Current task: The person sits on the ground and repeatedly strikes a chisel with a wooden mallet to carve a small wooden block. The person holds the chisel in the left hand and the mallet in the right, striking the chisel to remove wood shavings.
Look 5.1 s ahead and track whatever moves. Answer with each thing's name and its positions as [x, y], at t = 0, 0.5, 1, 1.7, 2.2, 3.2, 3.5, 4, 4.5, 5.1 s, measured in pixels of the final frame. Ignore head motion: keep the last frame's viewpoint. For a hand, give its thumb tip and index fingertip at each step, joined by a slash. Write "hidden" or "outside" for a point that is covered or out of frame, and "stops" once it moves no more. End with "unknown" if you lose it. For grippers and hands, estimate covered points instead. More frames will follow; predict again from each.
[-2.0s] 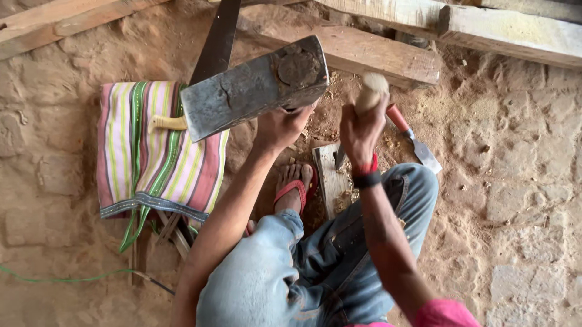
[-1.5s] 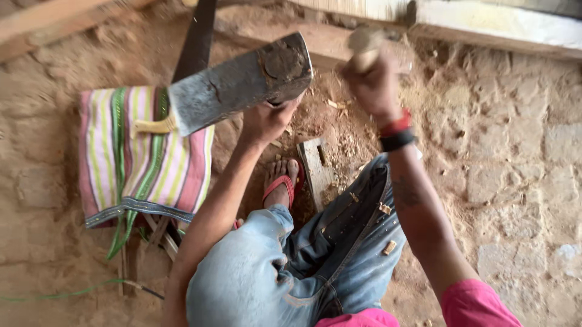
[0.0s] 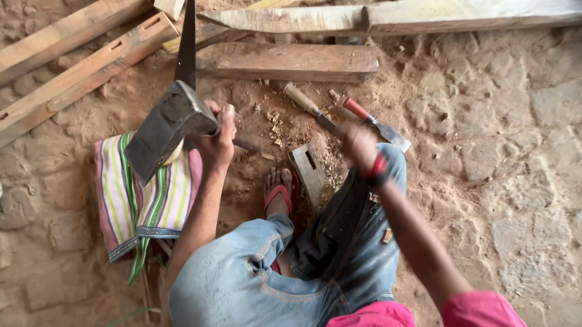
metal adze hammer with dark handle: [173, 129] [159, 143] [179, 136] [181, 134] [177, 133] [214, 123] [272, 122] [266, 130] [269, 163] [272, 165]
wide chisel with red handle: [376, 123] [349, 107] [336, 131] [341, 147] [337, 142] [322, 149] [320, 150] [319, 153] hidden hidden
left hand: [229, 107]/[223, 115] [211, 121]/[202, 122] [230, 113]/[223, 115] [235, 112]/[227, 118] [230, 111]/[222, 117] [274, 120]/[267, 119] [281, 132]/[273, 127] [284, 147]/[277, 148] [276, 158]/[273, 153] [277, 160]/[267, 159]
right hand: [336, 137]/[338, 129] [348, 112]/[353, 94] [327, 122]/[332, 124] [337, 135]/[341, 140] [328, 127]/[332, 134] [302, 144]/[309, 146] [305, 141]/[301, 136] [298, 156]/[298, 148] [298, 173]/[295, 153] [294, 175]/[288, 157]

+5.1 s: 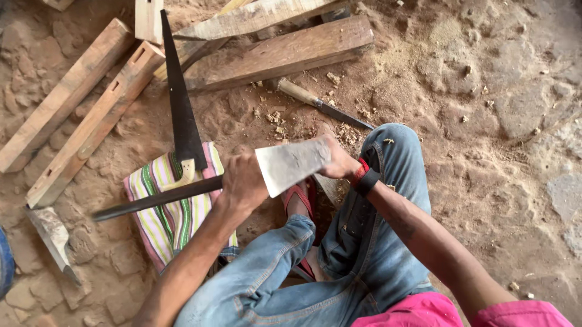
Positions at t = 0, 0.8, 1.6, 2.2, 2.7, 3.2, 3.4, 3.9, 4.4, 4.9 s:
metal adze hammer with dark handle: [277, 170] [269, 187] [278, 168] [280, 165] [236, 178] [234, 174] [232, 175] [228, 173] [260, 154] [275, 161]
wide chisel with red handle: hidden hidden hidden hidden [324, 145] [333, 132] [332, 132] [329, 139] hidden hidden
left hand: [282, 164]/[272, 164] [286, 173]/[272, 166] [284, 169]/[277, 162] [284, 174]/[280, 169] [293, 173]/[289, 171] [295, 170]/[287, 166] [294, 169]/[285, 163] [294, 167]/[281, 159] [285, 164]/[283, 152] [284, 161]/[275, 163]
right hand: [308, 169]/[300, 152] [305, 174]/[295, 156] [310, 167]/[296, 145] [308, 161]/[295, 135] [308, 153]/[318, 151] [312, 132]/[324, 133] [309, 134]/[325, 136] [306, 147]/[321, 145] [315, 161]/[310, 141] [319, 174]/[307, 147]

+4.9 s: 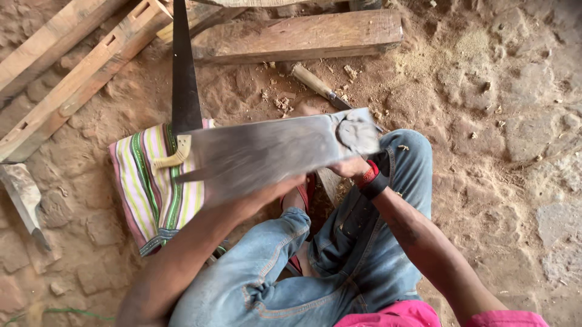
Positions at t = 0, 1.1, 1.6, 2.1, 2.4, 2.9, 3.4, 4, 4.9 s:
metal adze hammer with dark handle: [282, 150] [290, 139] [234, 151] [243, 135] [232, 132] [234, 137] [232, 140] [236, 172] [286, 142]
wide chisel with red handle: hidden hidden [343, 146] [366, 122] [369, 125] [367, 125] [365, 126] [326, 149] hidden
left hand: [291, 151]/[281, 152] [295, 150]/[293, 146] [293, 142]/[287, 127] [300, 137]/[296, 129] [290, 133]/[290, 133] [291, 137]/[289, 128] [295, 142]/[295, 134] [294, 175]/[289, 150] [298, 149]/[293, 149]
right hand: [320, 168]/[311, 139] [312, 153]/[300, 136] [323, 152]/[331, 135] [365, 102]/[375, 93] [382, 103]/[386, 107] [386, 98]/[390, 112] [380, 96]/[385, 107] [314, 165]/[316, 155] [315, 160]/[306, 140]

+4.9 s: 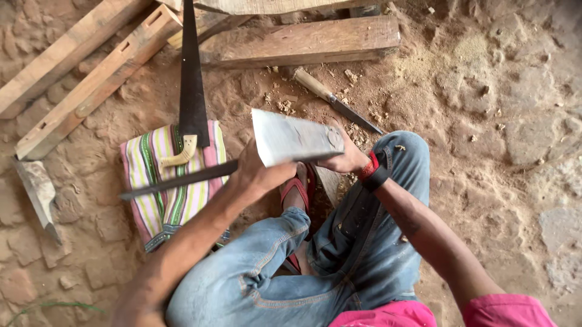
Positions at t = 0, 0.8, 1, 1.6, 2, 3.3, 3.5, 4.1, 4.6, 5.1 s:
metal adze hammer with dark handle: [286, 143] [256, 148] [269, 157] [276, 158] [195, 166] [272, 147] [286, 133] [281, 131] [281, 142] [208, 136]
wide chisel with red handle: hidden hidden hidden hidden [320, 136] hidden hidden hidden hidden [330, 146]
left hand: [298, 149]/[293, 149] [280, 142]/[278, 136] [297, 155]/[293, 147] [298, 159]/[291, 154] [295, 156]/[292, 144] [295, 145]/[292, 144] [298, 149]/[294, 150] [293, 147]/[289, 146] [295, 145]/[292, 145] [265, 127]/[268, 130]
right hand: [317, 162]/[308, 143] [313, 165]/[306, 136] [315, 163]/[305, 139] [313, 168]/[305, 139] [310, 149]/[313, 144] [309, 156]/[300, 133] [307, 155]/[300, 135] [309, 152]/[304, 127] [308, 154]/[304, 129] [400, 98]/[384, 90]

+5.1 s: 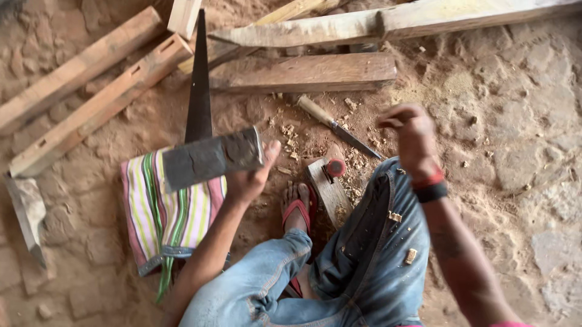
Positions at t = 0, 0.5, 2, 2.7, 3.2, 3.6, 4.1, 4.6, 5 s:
metal adze hammer with dark handle: [216, 158] [194, 157] [200, 143] [188, 155] [185, 157] [200, 178] [272, 160] [285, 157] [300, 166]
wide chisel with red handle: [334, 170] [333, 177] [330, 155] [313, 157] [309, 164] [325, 171] [331, 186] [330, 182] [328, 181]
left hand: [273, 150]/[274, 154] [251, 141]/[243, 152] [258, 133]/[251, 152] [246, 138]/[235, 148] [241, 142]/[228, 146] [261, 163]/[253, 159] [297, 177]/[294, 165] [303, 178]/[305, 166] [296, 177]/[294, 180]
right hand: [399, 127]/[384, 120] [323, 183]/[336, 192] [309, 159]/[323, 157] [297, 170]/[310, 165] [299, 177]/[309, 169] [313, 185]/[316, 179] [319, 191]/[318, 153] [315, 188]/[311, 164] [312, 187]/[309, 161]

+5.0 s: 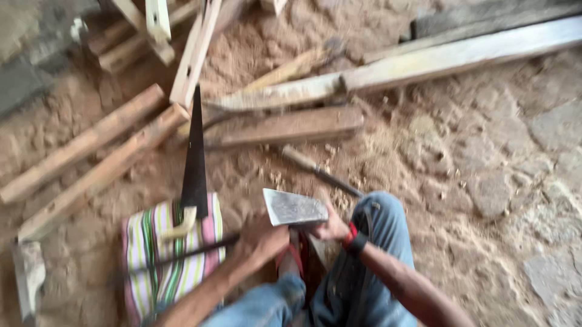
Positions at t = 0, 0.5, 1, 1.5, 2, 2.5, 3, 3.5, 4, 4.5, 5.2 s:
metal adze hammer with dark handle: [286, 212] [278, 208] [276, 226] [284, 228] [286, 217] [246, 192] [207, 186] [201, 200] [207, 188] [214, 192] [297, 224]
wide chisel with red handle: [318, 224] [316, 224] hidden hidden hidden [303, 191] [306, 203] [288, 231] [328, 180] [332, 198] hidden
left hand: [284, 222]/[283, 225] [282, 221]/[280, 217] [291, 218]/[287, 217] [300, 219]/[290, 217] [287, 218]/[290, 215] [284, 191]/[286, 189] [257, 178]/[251, 196] [255, 185]/[248, 199] [262, 183]/[260, 188] [267, 187]/[260, 201] [294, 218]/[287, 224]
right hand: [305, 232]/[300, 206] [304, 233]/[302, 207] [312, 233]/[302, 206] [305, 229]/[296, 213] [303, 225]/[294, 210] [293, 198]/[288, 191] [294, 209]/[301, 207] [283, 236]/[291, 227] [310, 170]/[314, 171] [319, 194]/[329, 198] [325, 238]/[321, 222]

